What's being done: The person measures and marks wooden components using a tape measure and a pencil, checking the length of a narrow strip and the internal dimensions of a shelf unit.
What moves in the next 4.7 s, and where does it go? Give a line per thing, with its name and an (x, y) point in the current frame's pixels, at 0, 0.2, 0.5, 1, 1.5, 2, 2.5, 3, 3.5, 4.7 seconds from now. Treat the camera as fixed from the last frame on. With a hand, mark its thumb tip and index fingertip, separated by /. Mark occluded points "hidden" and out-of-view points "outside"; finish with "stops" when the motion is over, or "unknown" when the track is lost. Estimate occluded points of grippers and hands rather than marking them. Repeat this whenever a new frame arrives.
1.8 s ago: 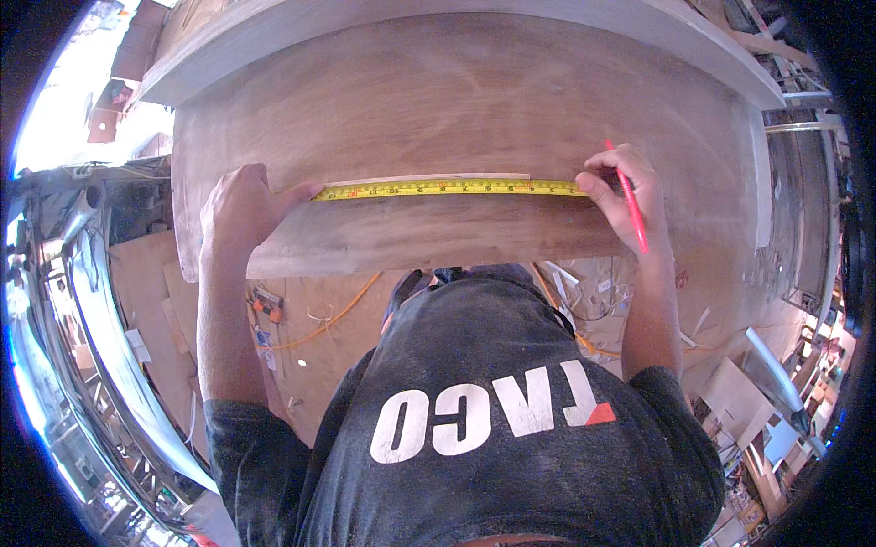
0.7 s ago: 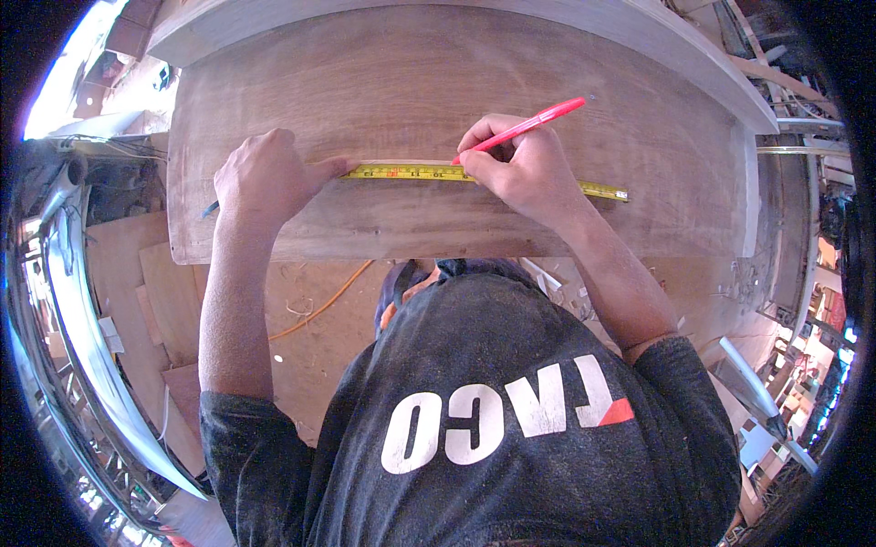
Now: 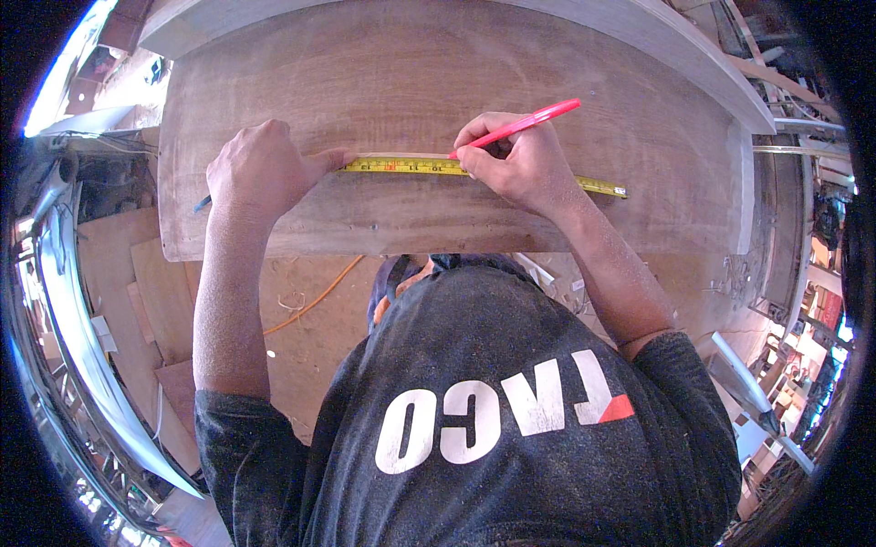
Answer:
yellow tape measure: (408, 165) (407, 166) (407, 165) (407, 166) (426, 169) (434, 166) (447, 168) stops
red pen: (516, 127) (516, 127) (518, 128) (515, 127) (559, 183) (570, 210) (559, 215) (556, 215) (555, 211) (564, 214)
left hand: (347, 155)/(273, 157) (349, 155)/(273, 160) (347, 155)/(274, 158) (347, 155)/(273, 160) (340, 161)/(271, 159) (337, 160)/(268, 160) (363, 160)/(285, 160) stops
right hand: (462, 156)/(464, 152) (462, 154)/(463, 151) (463, 154)/(465, 152) (460, 153)/(461, 151) (516, 174)/(518, 153) (541, 189)/(539, 175) (541, 192)/(534, 176) (537, 188)/(535, 175) (531, 187)/(532, 173) (539, 187)/(541, 179)

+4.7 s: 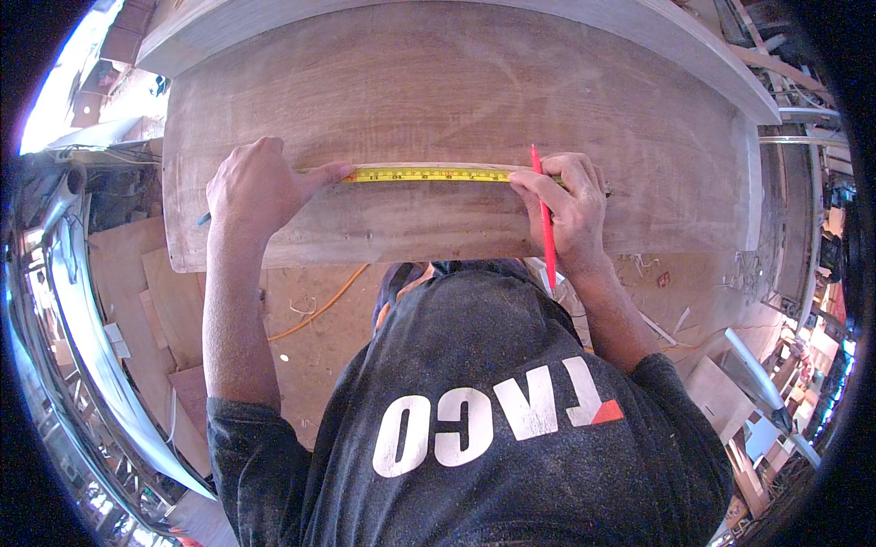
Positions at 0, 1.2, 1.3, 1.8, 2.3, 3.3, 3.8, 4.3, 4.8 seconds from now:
yellow tape measure: (424, 175) (419, 173) (419, 173) (417, 174) (412, 174) (403, 174) (403, 173) (444, 175) (461, 178)
red pen: (545, 215) (546, 214) (546, 214) (544, 213) (538, 146) (514, 137) (514, 140) (612, 204) (608, 217)
right hand: (518, 188)/(518, 180) (519, 184)/(521, 175) (520, 184)/(522, 174) (518, 186)/(521, 177) (470, 157)/(473, 156) (456, 162)/(458, 158) (455, 162)/(457, 159) (582, 198)/(586, 177) (582, 191)/(588, 184)

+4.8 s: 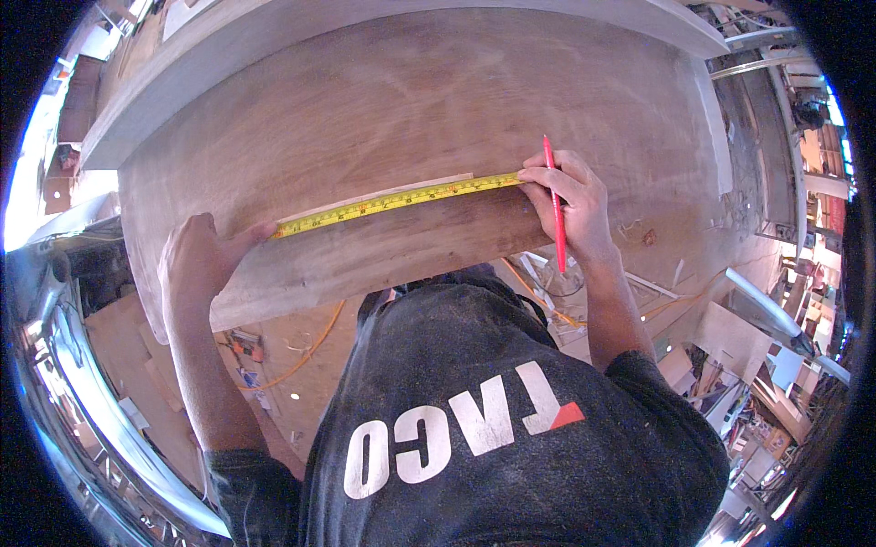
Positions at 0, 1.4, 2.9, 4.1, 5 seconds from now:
red pen: (556, 202) (572, 202) stops
right hand: (523, 182)/(525, 174) (544, 179)/(546, 173) stops

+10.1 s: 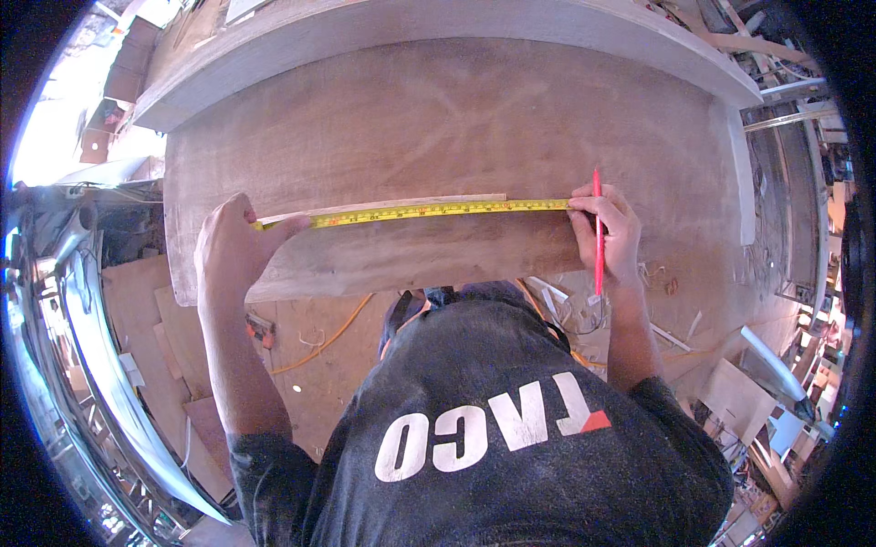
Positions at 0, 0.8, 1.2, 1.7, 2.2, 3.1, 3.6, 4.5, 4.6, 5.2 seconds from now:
yellow tape measure: (418, 211) (370, 361) (274, 509) outside outside (398, 339) (344, 306) (253, 316) stops
red pen: (600, 231) (479, 357) (466, 366) (495, 375) (491, 374) (473, 306) (519, 251) (529, 178) (528, 177) (509, 197)
narrow wooden strip: (381, 205) (381, 205) (381, 205) (381, 205) (381, 205) (381, 205) (381, 205) (363, 200) (359, 199) (355, 211)
left hand: (303, 225)/(247, 231) (414, 393)/(364, 319) (312, 540)/(292, 508) outside outside (437, 360)/(399, 297) (343, 298)/(341, 292) (253, 313)/(254, 307) (251, 311)/(253, 306) (263, 308)/(264, 297)
right hand: (574, 210)/(576, 203) (447, 360)/(438, 352) (443, 355)/(439, 342) (478, 366)/(482, 353) (475, 363)/(478, 352) (429, 352)/(421, 321) (468, 287)/(471, 255) (507, 197)/(516, 204) (505, 197)/(513, 198) (498, 219)/(509, 199)

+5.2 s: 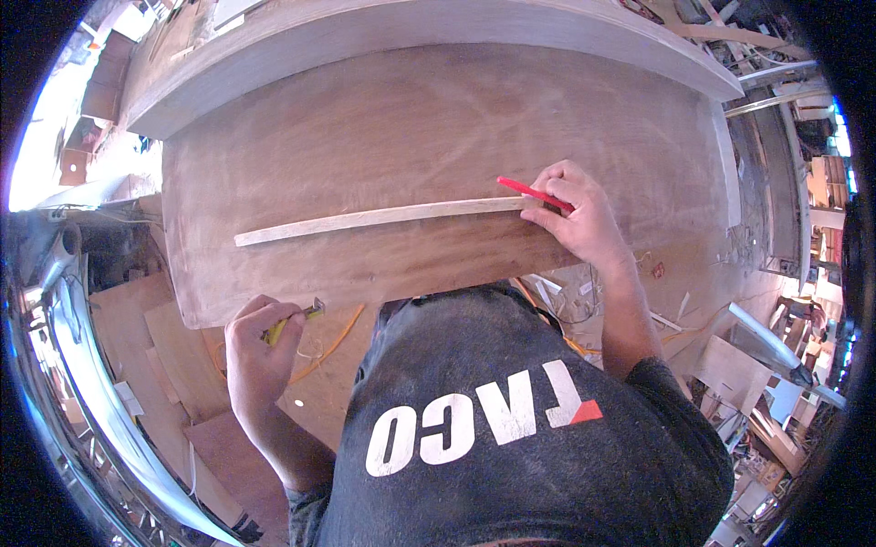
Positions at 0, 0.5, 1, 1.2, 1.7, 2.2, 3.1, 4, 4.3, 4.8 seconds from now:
yellow tape measure: (279, 327) (309, 342) (369, 366) (376, 371) (429, 376) (469, 374) (343, 433) (306, 398) (328, 360) (315, 314)
red pen: (535, 194) (532, 197) (571, 225) (567, 297) (474, 367) (531, 350) (563, 328) (458, 191) (537, 254) (637, 282)
narrow wooden strip: (387, 215) (393, 213) (396, 207) (396, 207) (396, 207) (396, 207) (396, 207) (353, 213) (438, 234) (692, 240)
left hand: (295, 323)/(294, 311) (328, 336)/(325, 325) (386, 359)/(385, 350) (394, 371)/(392, 362) (438, 383)/(436, 372) (487, 386)/(474, 372) (372, 459)/(367, 402) (323, 399)/(336, 375) (321, 330)/(342, 317) (291, 279)/(316, 283)
right hand: (526, 216)/(536, 197) (525, 214)/(529, 195) (551, 225)/(557, 211) (552, 289)/(554, 287) (456, 386)/(458, 370) (507, 371)/(507, 366) (540, 323)/(520, 330) (464, 208)/(476, 191) (538, 272)/(548, 257) (624, 267)/(609, 279)

